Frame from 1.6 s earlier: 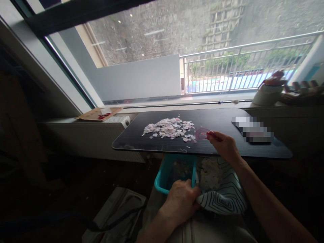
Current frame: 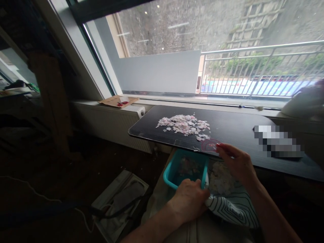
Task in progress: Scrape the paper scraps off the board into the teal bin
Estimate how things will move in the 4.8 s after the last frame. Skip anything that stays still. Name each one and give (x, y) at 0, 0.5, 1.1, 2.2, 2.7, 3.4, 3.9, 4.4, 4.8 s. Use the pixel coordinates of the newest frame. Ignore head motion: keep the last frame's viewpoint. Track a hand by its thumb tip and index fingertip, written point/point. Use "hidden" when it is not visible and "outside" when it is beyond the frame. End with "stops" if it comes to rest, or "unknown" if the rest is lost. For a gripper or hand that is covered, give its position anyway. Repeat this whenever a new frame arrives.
pink transparent protractor: (210, 145) (205, 146) (214, 131) (207, 134) (212, 133) (216, 132) (215, 134) (214, 132) (209, 133)
left hand: (208, 205)/(203, 199) (208, 205)/(204, 199) (205, 204)/(201, 199) (200, 201)/(198, 197) (207, 204)/(203, 198) (211, 205)/(205, 198) (209, 204)/(204, 197) (207, 203)/(203, 198) (201, 204)/(199, 198)
right hand: (217, 149)/(216, 146) (211, 150)/(210, 147) (219, 129)/(217, 129) (212, 135)/(209, 133) (217, 134)/(216, 133) (219, 134)/(219, 132) (218, 134)/(217, 134) (217, 133)/(216, 133) (215, 135)/(212, 134)

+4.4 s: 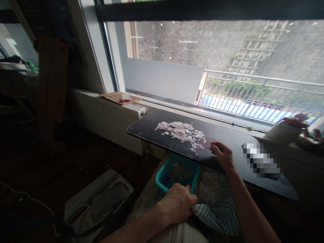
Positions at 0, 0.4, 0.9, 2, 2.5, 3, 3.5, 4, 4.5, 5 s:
pink transparent protractor: (209, 143) (204, 143) (203, 147) (201, 145) (203, 152) (203, 154) (202, 153) (202, 153) (201, 151) (205, 154)
right hand: (212, 145)/(210, 145) (210, 146)/(207, 145) (210, 147)/(207, 146) (207, 147)/(204, 147) (210, 155)/(208, 154) (210, 156)/(207, 154) (209, 155)/(207, 154) (209, 155)/(207, 154) (207, 154)/(205, 154) (210, 156)/(209, 155)

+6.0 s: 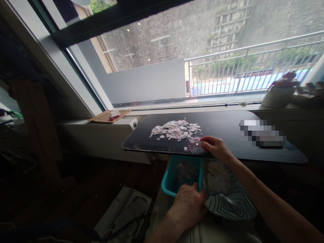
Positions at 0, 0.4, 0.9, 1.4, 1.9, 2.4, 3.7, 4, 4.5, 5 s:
pink transparent protractor: (195, 144) (192, 143) (204, 137) (191, 138) (211, 139) (217, 145) (200, 143) (194, 144) (197, 143) (190, 148)
right hand: (202, 142)/(201, 141) (200, 142)/(197, 141) (209, 138)/(207, 136) (197, 140)/(193, 140) (217, 142)/(215, 140) (223, 148)/(220, 146) (207, 144)/(205, 143) (201, 144)/(198, 142) (203, 144)/(203, 145) (199, 151)/(198, 154)

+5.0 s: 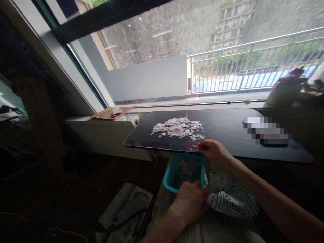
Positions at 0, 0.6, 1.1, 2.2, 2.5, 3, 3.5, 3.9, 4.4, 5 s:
pink transparent protractor: (192, 146) (192, 149) (208, 135) (223, 145) (204, 138) (219, 145) (223, 146) (224, 143) (225, 155) (204, 130)
teal plastic bin: (185, 173) (184, 173) (184, 173) (183, 173) (183, 173) (181, 173) (180, 173) (177, 175) stops
bin with striped liner: (231, 188) (230, 187) (229, 186) (229, 185) (229, 185) (226, 183) (225, 183) (224, 184) stops
left hand: (210, 203)/(205, 198) (210, 203)/(205, 198) (206, 202)/(203, 198) (206, 200)/(204, 198) (206, 199)/(205, 197) (203, 198)/(202, 194) (202, 196)/(201, 195) (200, 200)/(200, 197) (202, 204)/(202, 200) (201, 204)/(201, 200)
right hand: (201, 148)/(200, 151) (202, 151)/(201, 153) (216, 138)/(213, 138) (233, 148)/(231, 149) (211, 140)/(209, 142) (228, 146)/(227, 148) (232, 148)/(232, 151) (234, 146)/(232, 148) (235, 157)/(233, 161) (210, 132)/(208, 134)

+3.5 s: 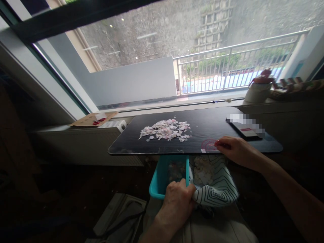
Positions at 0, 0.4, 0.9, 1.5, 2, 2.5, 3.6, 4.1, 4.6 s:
pink transparent protractor: (209, 144) (209, 142) (210, 153) (190, 131) (194, 136) (186, 140) (202, 146) (198, 144) (194, 142)
left hand: (192, 197)/(192, 196) (190, 202)/(190, 198) (193, 205)/(192, 202) stops
right hand: (216, 146)/(216, 149) (218, 144)/(217, 146) (219, 154)/(218, 158) (196, 133)/(195, 134) (199, 137)/(198, 138) (194, 141)/(192, 142) (210, 145)/(208, 147) (207, 145)/(205, 146) (200, 143)/(200, 145)

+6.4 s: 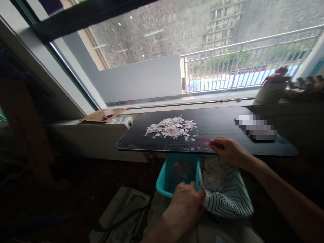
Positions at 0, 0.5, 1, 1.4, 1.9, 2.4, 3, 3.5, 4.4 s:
pink transparent protractor: (204, 143) (198, 147) (202, 146) (200, 146) (205, 133) (193, 134) (192, 134) (192, 141) (210, 146)
right hand: (211, 145)/(210, 148) (207, 148)/(205, 151) (209, 149)/(208, 151) (207, 149)/(206, 152) (210, 135)/(209, 136) (200, 136)/(198, 138) (197, 136)/(197, 139) (199, 142)/(198, 145) (219, 147)/(217, 149)

